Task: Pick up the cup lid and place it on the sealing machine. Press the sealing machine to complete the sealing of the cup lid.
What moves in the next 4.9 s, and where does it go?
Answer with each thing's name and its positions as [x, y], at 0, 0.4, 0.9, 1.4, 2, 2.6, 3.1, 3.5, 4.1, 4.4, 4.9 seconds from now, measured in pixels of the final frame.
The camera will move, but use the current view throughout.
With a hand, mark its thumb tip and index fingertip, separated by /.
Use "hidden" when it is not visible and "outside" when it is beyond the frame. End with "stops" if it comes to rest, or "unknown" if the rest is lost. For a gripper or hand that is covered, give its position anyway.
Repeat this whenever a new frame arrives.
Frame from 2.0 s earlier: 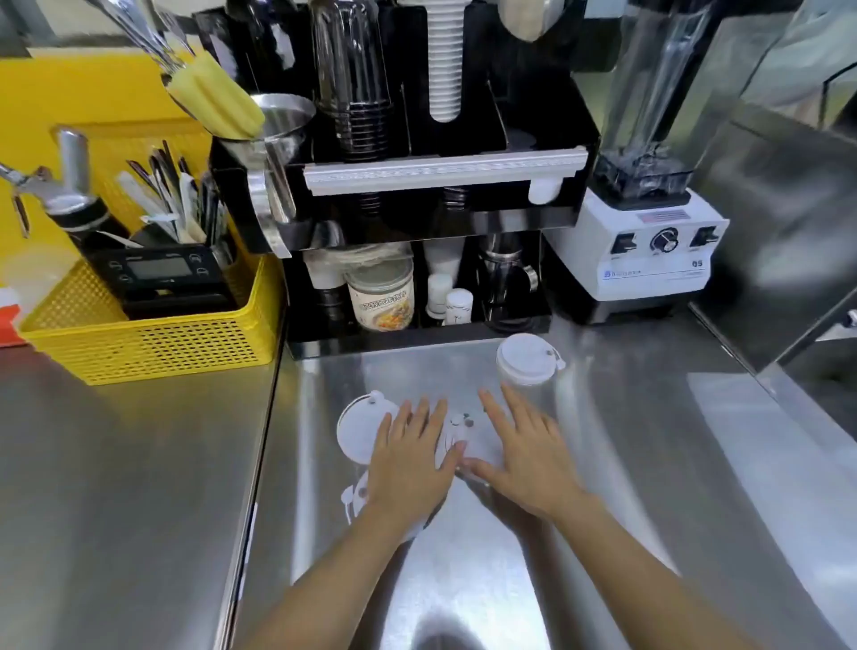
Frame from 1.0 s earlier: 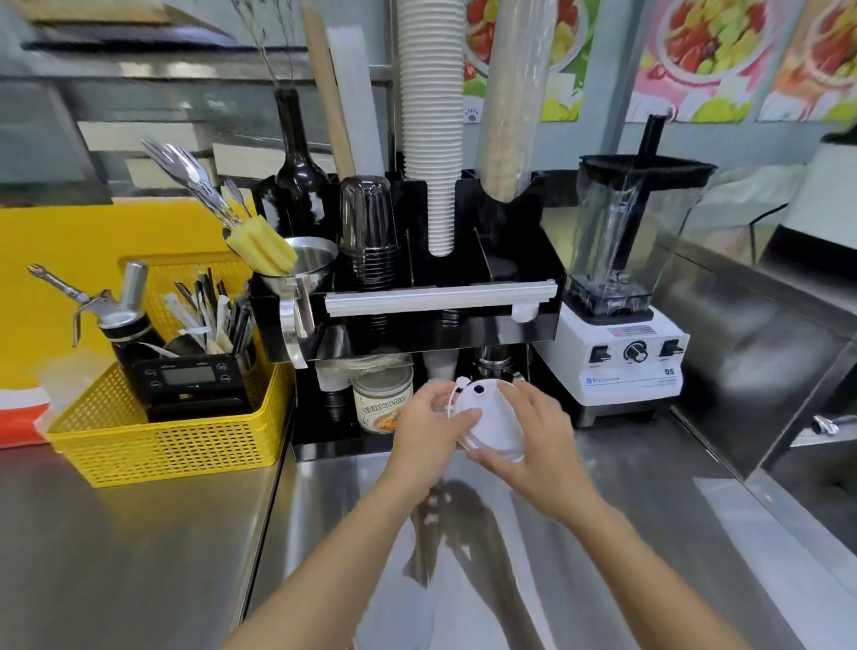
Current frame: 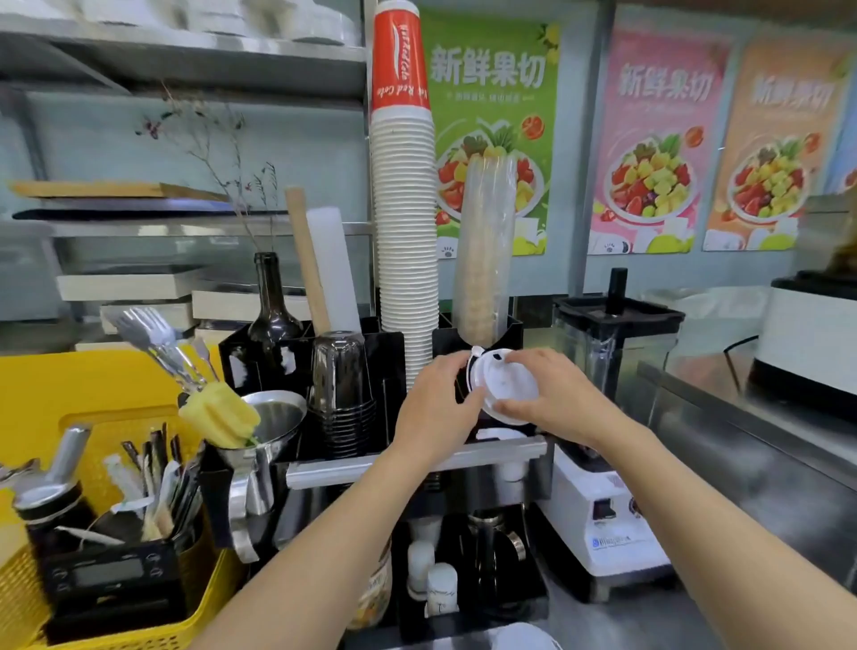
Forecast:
white plastic cup lid: [503, 386] [498, 407] [500, 427] [499, 430] [501, 434] stops
white plastic cup lid: [525, 639] [525, 639] [525, 639] [525, 639] [525, 639] [525, 639] [525, 639] outside [505, 594] [507, 592] [507, 544]
left hand: [485, 381]/[476, 348] [489, 405]/[491, 388] [488, 425]/[475, 440] [491, 423]/[468, 442] [490, 425]/[466, 449] [524, 560]/[520, 514] outside/[505, 649] [507, 639]/[493, 620] [508, 633]/[513, 600] [532, 626]/[530, 593] [497, 543]/[493, 525]
right hand: [488, 394]/[498, 349] [482, 414]/[491, 388] [497, 439]/[486, 424] [517, 437]/[486, 430] [515, 435]/[488, 436] [536, 530]/[538, 478] outside/[537, 614] outside/[529, 624] outside/[539, 556] [495, 644]/[521, 547] [500, 599]/[514, 490]

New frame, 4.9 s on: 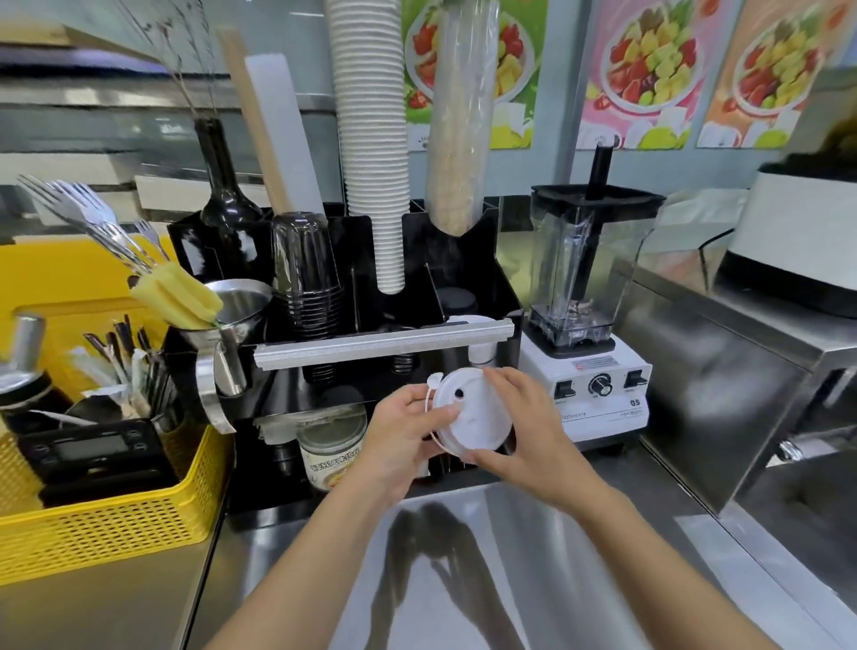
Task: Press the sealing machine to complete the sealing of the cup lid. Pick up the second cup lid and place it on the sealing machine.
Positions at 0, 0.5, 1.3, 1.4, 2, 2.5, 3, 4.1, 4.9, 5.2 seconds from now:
white plastic cup lid: [470, 411] [489, 283] [468, 311] [468, 313] [466, 314] [468, 316] stops
white plastic cup lid: [326, 617] [326, 617] [326, 617] [326, 617] [326, 617] [326, 617] [326, 617] [326, 617] [377, 608] [414, 477]
left hand: [459, 408]/[456, 393] [465, 266]/[455, 230] [455, 306]/[455, 320] [454, 309]/[453, 325] [455, 309]/[453, 325] [453, 304]/[455, 322] [451, 304]/[456, 312] [330, 640]/[321, 580] [342, 642]/[328, 627] [382, 501]/[383, 485]
right hand: [459, 450]/[479, 364] [472, 293]/[488, 249] [460, 316]/[471, 314] [468, 323]/[472, 316] [467, 314]/[472, 315] [469, 318]/[464, 319] [464, 320]/[458, 305] outside/[327, 587] outside/[363, 573] [372, 554]/[418, 439]

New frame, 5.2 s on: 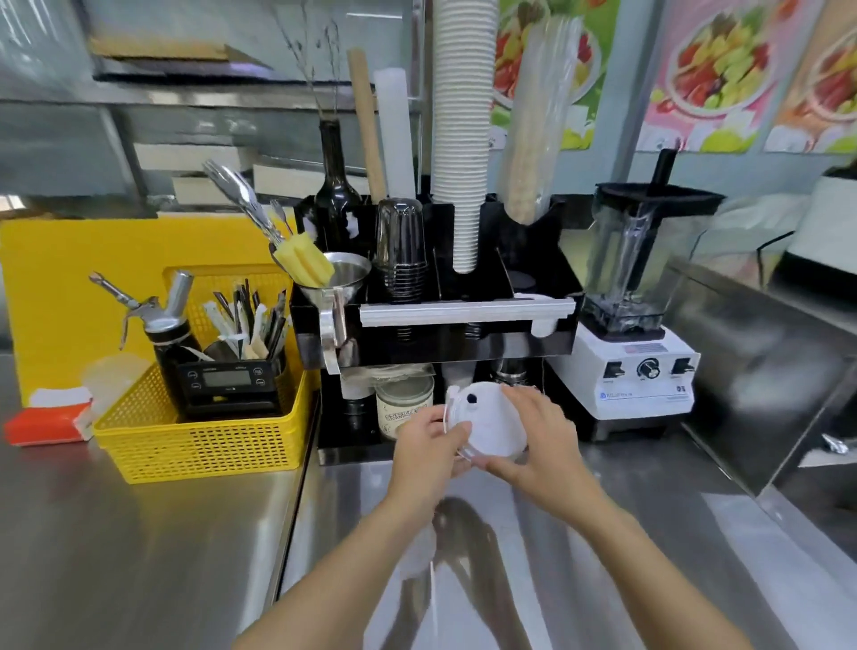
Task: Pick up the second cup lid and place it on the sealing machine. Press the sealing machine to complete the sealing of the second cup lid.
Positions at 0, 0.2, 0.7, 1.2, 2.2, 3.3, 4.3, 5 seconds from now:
white plastic cup lid: [485, 421] [516, 372] [559, 271] [540, 267] [530, 294] stops
white plastic cup lid: [414, 550] [414, 550] [414, 550] [414, 550] [414, 550] [414, 550] [414, 550] [403, 512]
left hand: [467, 427]/[465, 417] [496, 374]/[498, 363] [545, 262]/[531, 251] [533, 253]/[529, 233] [525, 284]/[512, 299] [524, 286]/[507, 307] [407, 461]/[394, 431] [395, 502]/[378, 482]
right hand: [467, 454]/[495, 384] [511, 401]/[522, 339] [555, 286]/[556, 241] [528, 276]/[538, 258] [534, 306]/[534, 299] [546, 302]/[532, 298] [403, 483]/[415, 418] [404, 551]/[398, 470]

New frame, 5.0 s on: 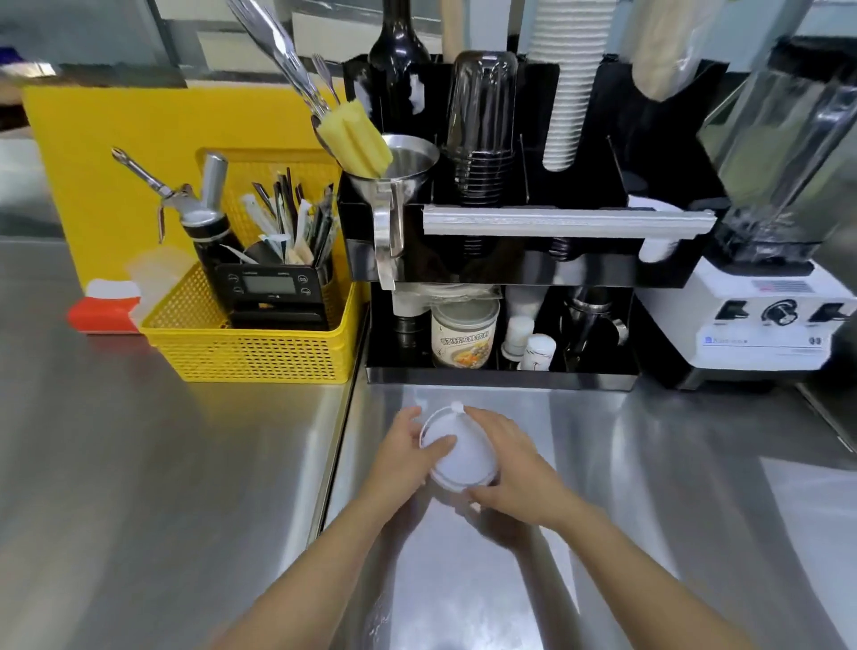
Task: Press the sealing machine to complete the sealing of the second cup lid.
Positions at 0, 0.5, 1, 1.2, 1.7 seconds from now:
white plastic cup lid: [459, 449] [553, 315] [672, 226] [721, 168] [686, 155]
left hand: [451, 437]/[431, 412] [539, 328]/[534, 313] [663, 241]/[656, 222] [667, 163]/[647, 141] [666, 164]/[671, 135]
right hand: [459, 490]/[456, 404] [539, 365]/[580, 263] [631, 263]/[665, 204] [676, 201]/[704, 148] [648, 179]/[663, 151]

